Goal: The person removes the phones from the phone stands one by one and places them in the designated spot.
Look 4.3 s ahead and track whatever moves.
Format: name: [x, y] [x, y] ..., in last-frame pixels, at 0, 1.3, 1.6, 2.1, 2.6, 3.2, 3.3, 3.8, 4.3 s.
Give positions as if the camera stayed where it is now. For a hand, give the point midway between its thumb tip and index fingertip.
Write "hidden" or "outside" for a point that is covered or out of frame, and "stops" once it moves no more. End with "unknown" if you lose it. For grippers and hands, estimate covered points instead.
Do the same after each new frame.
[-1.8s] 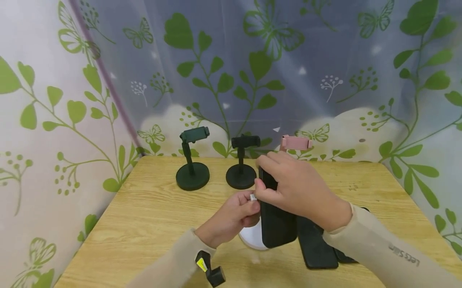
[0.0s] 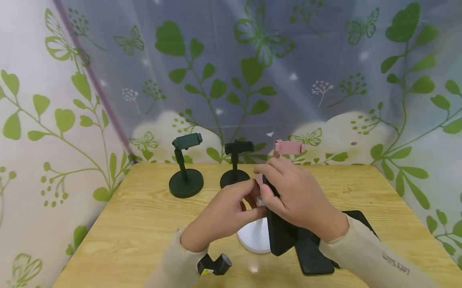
black smartphone: [279, 218] [361, 206] [387, 213] [402, 231] [394, 234] stops
right hand: [258, 175] [370, 186] [380, 182] [379, 201] [362, 203] [357, 207] stops

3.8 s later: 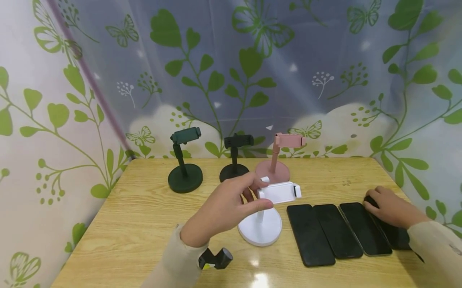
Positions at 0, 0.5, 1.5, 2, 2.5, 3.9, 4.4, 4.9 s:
white phone stand: [261, 213] [260, 213] [261, 213] [261, 213] [263, 213] [267, 214] [267, 213] [284, 203]
left hand: [268, 196] [268, 196] [268, 197] [266, 197] [265, 196] [266, 197] [266, 195] [257, 177]
right hand: [356, 201] [356, 201] [304, 176] [294, 173] [287, 186] [286, 195] [286, 193] [307, 168]

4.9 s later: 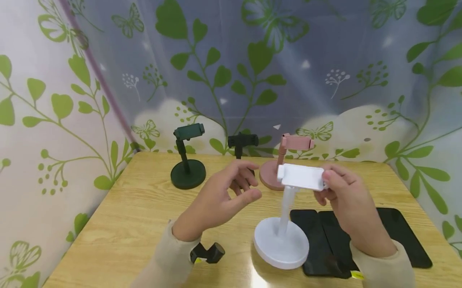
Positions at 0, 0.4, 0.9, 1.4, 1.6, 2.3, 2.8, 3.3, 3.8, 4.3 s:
white phone stand: [287, 210] [347, 186] [341, 163] [329, 162] [329, 162] [323, 161] stops
left hand: [259, 180] [259, 182] [259, 182] [262, 189] [264, 191] [263, 197] [248, 200] [197, 187] [192, 180] unknown
right hand: [313, 174] [374, 161] [353, 148] [347, 147] [345, 145] [347, 142] [350, 151] [309, 167] [274, 186] unknown

